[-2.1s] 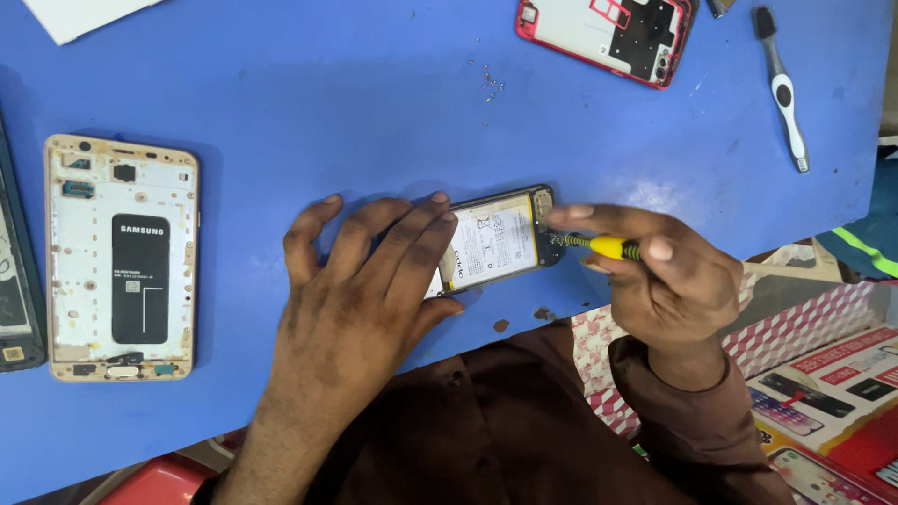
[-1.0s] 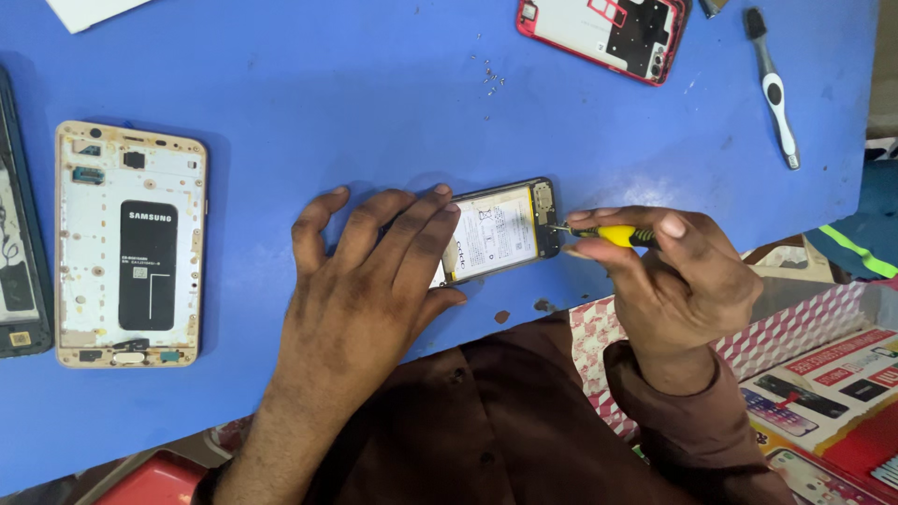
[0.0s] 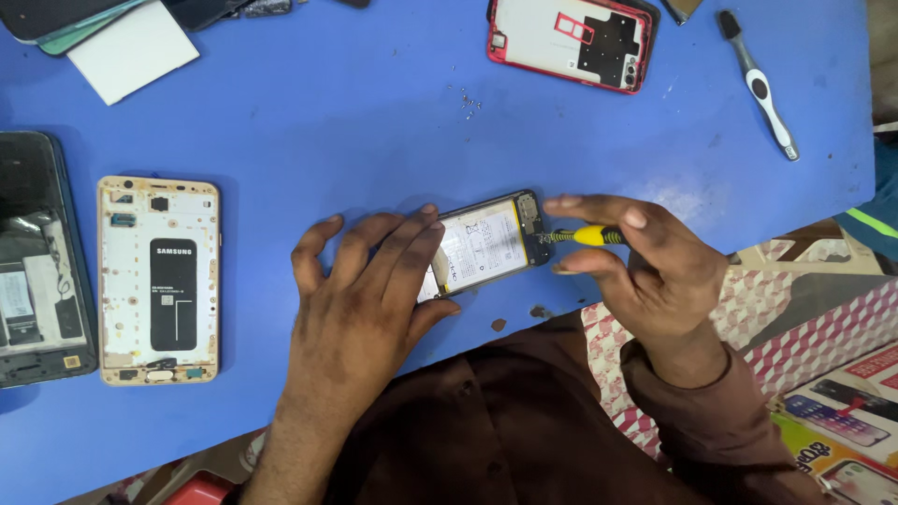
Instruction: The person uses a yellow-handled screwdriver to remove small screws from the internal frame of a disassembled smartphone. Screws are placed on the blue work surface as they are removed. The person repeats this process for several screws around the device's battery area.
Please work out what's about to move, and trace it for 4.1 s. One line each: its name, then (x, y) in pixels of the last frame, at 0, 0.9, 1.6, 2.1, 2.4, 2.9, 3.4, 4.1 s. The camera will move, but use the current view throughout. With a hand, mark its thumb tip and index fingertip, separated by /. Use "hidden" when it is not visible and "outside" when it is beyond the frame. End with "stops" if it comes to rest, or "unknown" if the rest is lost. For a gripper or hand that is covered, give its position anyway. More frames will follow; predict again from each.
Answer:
yellow and black screwdriver: (589, 236) (596, 237) (600, 238) (597, 236) (607, 229) (596, 241) (595, 231) (577, 234)
right hand: (567, 257)/(628, 206) (589, 248)/(612, 210) (578, 253)/(617, 210) (565, 249)/(618, 208) (563, 242)/(644, 187) (581, 241)/(618, 214) (580, 236)/(630, 196) (575, 230)/(599, 206)

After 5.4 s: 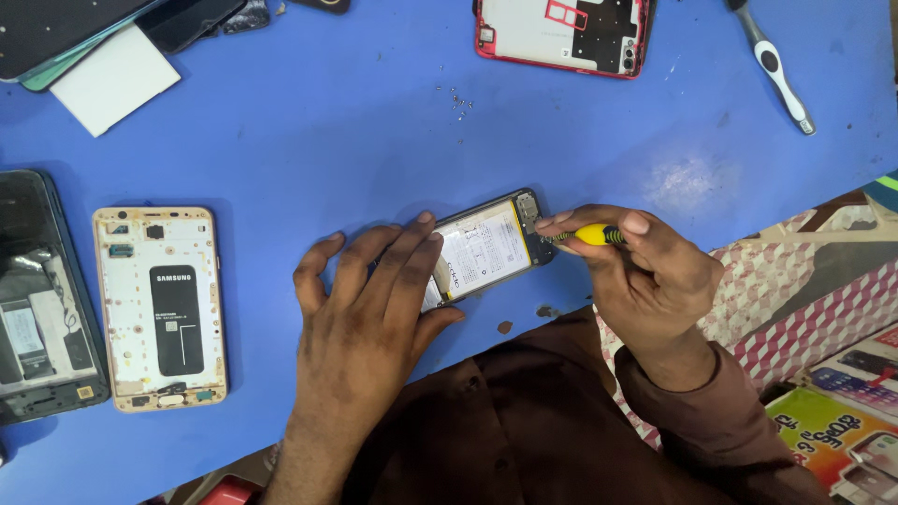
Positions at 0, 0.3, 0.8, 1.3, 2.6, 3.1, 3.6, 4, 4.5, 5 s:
yellow and black screwdriver: (591, 234) (593, 232) (588, 237) (582, 239) (659, 247) (652, 262) (649, 259) (648, 256) (642, 251) (653, 250)
opened black Oppo smartphone with exposed battery: (462, 254) (464, 253) (465, 264) (467, 275) (465, 263) (472, 263) stops
left hand: (458, 316)/(430, 241) (459, 318)/(430, 240) (468, 329)/(430, 257) (465, 341)/(434, 283) (446, 316)/(433, 227) (454, 315)/(442, 224) (450, 309)/(443, 222) (445, 290)/(445, 223) (437, 277)/(438, 222) (441, 287)/(440, 225)
right hand: (581, 238)/(628, 206) (589, 233)/(633, 202) (590, 242)/(642, 214) (584, 240)/(634, 217) (642, 256)/(621, 228) (649, 274)/(596, 253) (638, 281)/(615, 254) (632, 248)/(636, 235) (622, 247)/(643, 242) (623, 256)/(592, 233)

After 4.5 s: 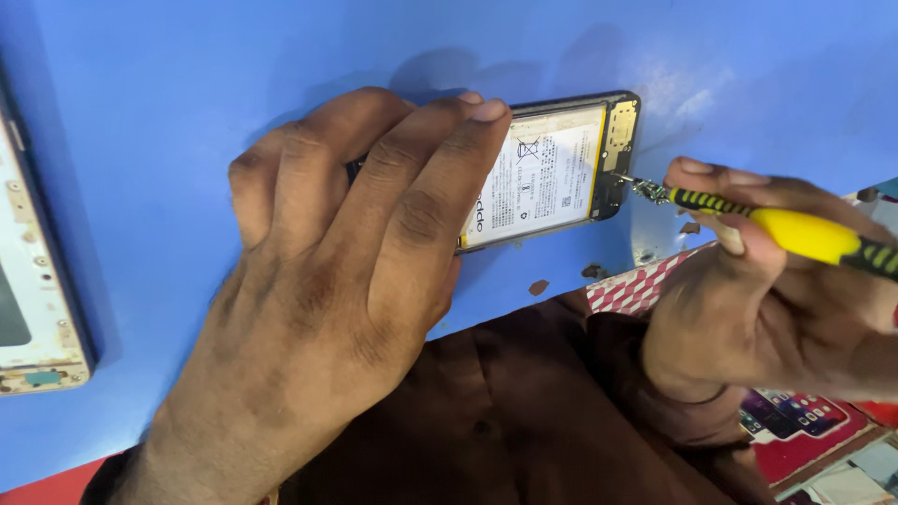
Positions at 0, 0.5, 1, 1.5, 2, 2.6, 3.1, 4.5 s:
yellow and black screwdriver: (793, 233) (788, 228) (790, 233) (809, 217) (799, 215) (787, 222) (806, 198) (799, 212)
opened black Oppo smartphone with exposed battery: (495, 178) (493, 194) (499, 190) (499, 186) (502, 192) (509, 190) (512, 185) (509, 181)
left hand: (437, 211)/(472, 105) (440, 230)/(475, 114) (451, 245)/(491, 116) (444, 235)/(485, 115) (445, 255)/(492, 115) (456, 257)/(504, 122) (473, 248)/(510, 113) (452, 249)/(502, 119)
right hand: (765, 220)/(789, 214) (728, 224)/(689, 177) (744, 200)/(738, 194) (775, 183)/(760, 198) (742, 173)/(751, 175) (747, 182)/(749, 182) (760, 180)/(751, 183) (758, 178)/(849, 204)

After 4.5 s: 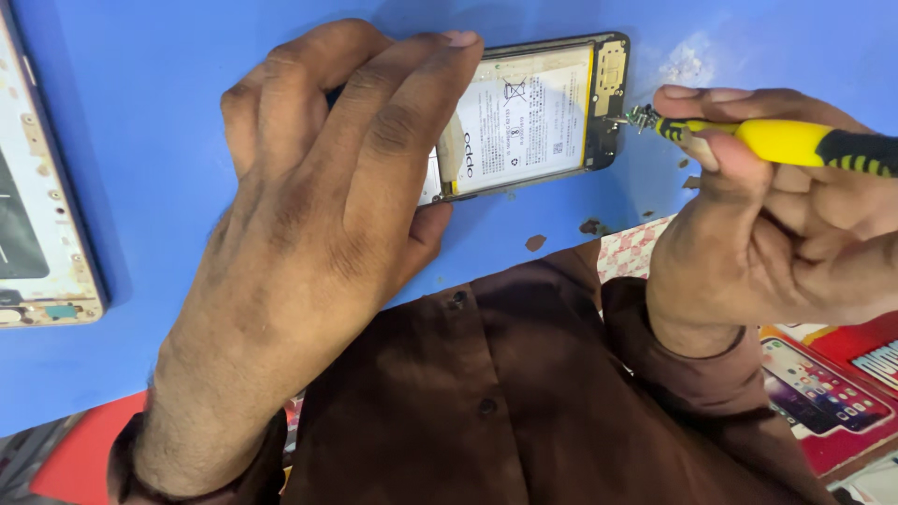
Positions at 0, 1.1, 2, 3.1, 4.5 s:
yellow and black screwdriver: (779, 140) outside (875, 48) outside (891, 35)
opened black Oppo smartphone with exposed battery: (484, 121) (506, 140) (503, 121) (518, 128) (518, 128)
left hand: (441, 200)/(465, 48) (492, 217)/(519, 26) (608, 130)/(642, 86) (663, 126)/(714, 13) outside
right hand: (737, 110)/(829, 127) outside (850, 36)/(812, 47) outside/(835, 79) (865, 43)/(816, 64)

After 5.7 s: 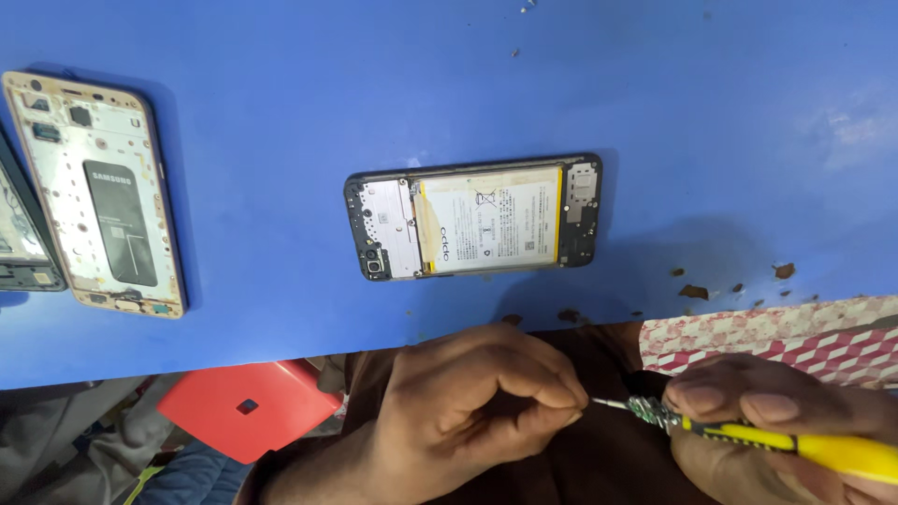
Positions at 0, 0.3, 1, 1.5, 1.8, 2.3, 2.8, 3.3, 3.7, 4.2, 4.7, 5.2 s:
yellow and black screwdriver: (821, 449) (833, 449) (836, 417) (806, 462) (851, 452) (860, 468) (861, 468) (836, 474) (812, 424) (886, 350) (784, 383) (736, 363)
opened black Oppo smartphone with exposed battery: (474, 217) (474, 217) (474, 217) (474, 217) (474, 217) (474, 217) (474, 217) (474, 217) (474, 217) (474, 217) (475, 243) (459, 242)
left hand: (572, 409)/(557, 395) (562, 382)/(565, 391) (548, 363)/(575, 367) (553, 374)/(556, 359) (540, 374)/(563, 367) (550, 387)/(579, 379) (552, 394)/(577, 386) (547, 392)/(568, 379) (566, 383)/(565, 366) (584, 405)/(549, 307) (459, 313)/(378, 195) (445, 308)/(379, 195)
right hand: (806, 464)/(771, 406) (703, 466)/(768, 401) (728, 442)/(744, 382) (747, 437)/(730, 389) (768, 434)/(752, 385) (773, 433)/(753, 393) (792, 437)/(771, 403) (767, 427)/(745, 387) (780, 400)/(792, 364) (889, 348)/(857, 332) (774, 387)/outside (721, 348)/outside

